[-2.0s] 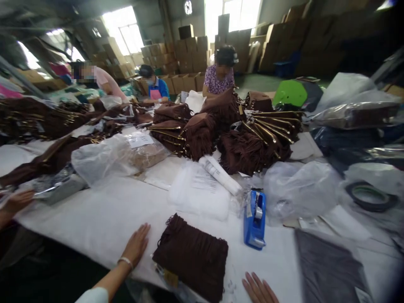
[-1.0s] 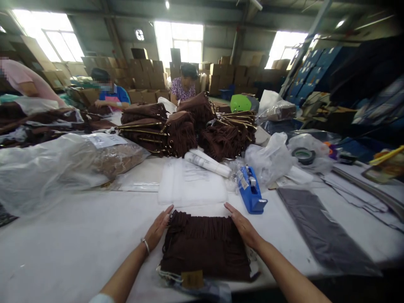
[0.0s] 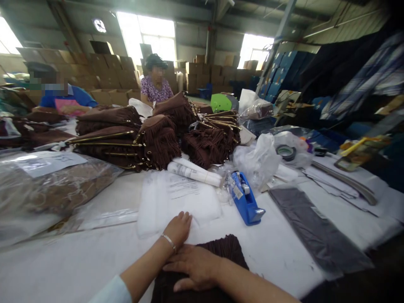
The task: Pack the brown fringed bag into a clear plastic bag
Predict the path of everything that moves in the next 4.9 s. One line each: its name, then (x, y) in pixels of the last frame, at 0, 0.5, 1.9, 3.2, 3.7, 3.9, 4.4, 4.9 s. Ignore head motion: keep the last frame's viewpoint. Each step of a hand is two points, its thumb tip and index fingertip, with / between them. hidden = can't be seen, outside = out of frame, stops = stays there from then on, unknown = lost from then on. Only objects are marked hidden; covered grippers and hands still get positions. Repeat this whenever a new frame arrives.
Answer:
brown fringed bag: (202, 274) (202, 274) (202, 274) (202, 274) outside outside outside (198, 269)
clear plastic bag with printed text: (179, 200) (183, 203) (193, 202) (188, 250) outside outside (203, 297) (199, 263)
left hand: (186, 228)/(193, 219) (181, 214)/(177, 218) (161, 235)/(164, 231) outside outside unknown
right hand: (175, 296)/(162, 270) (194, 224)/(185, 228) (242, 219)/(244, 207) (237, 257)/(231, 247) outside outside (288, 289)/(268, 254) (280, 271)/(261, 240)

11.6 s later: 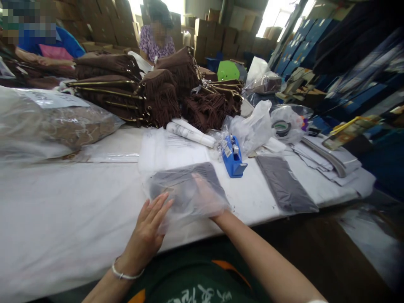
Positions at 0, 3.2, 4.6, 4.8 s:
brown fringed bag: (184, 190) (175, 200) (169, 197) (174, 198)
clear plastic bag with printed text: (184, 195) (173, 204) (171, 196) (172, 197)

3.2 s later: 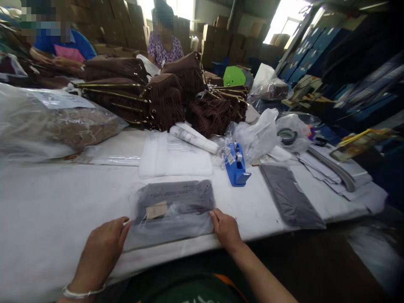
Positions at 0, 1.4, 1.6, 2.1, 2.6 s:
clear plastic bag with printed text: (172, 212) (171, 204) (171, 206) (167, 209) (167, 210)
right hand: (212, 213)/(212, 219) (252, 168)/(252, 163) (254, 181)/(262, 174) (188, 223)/(179, 198) (196, 201)/(194, 179)

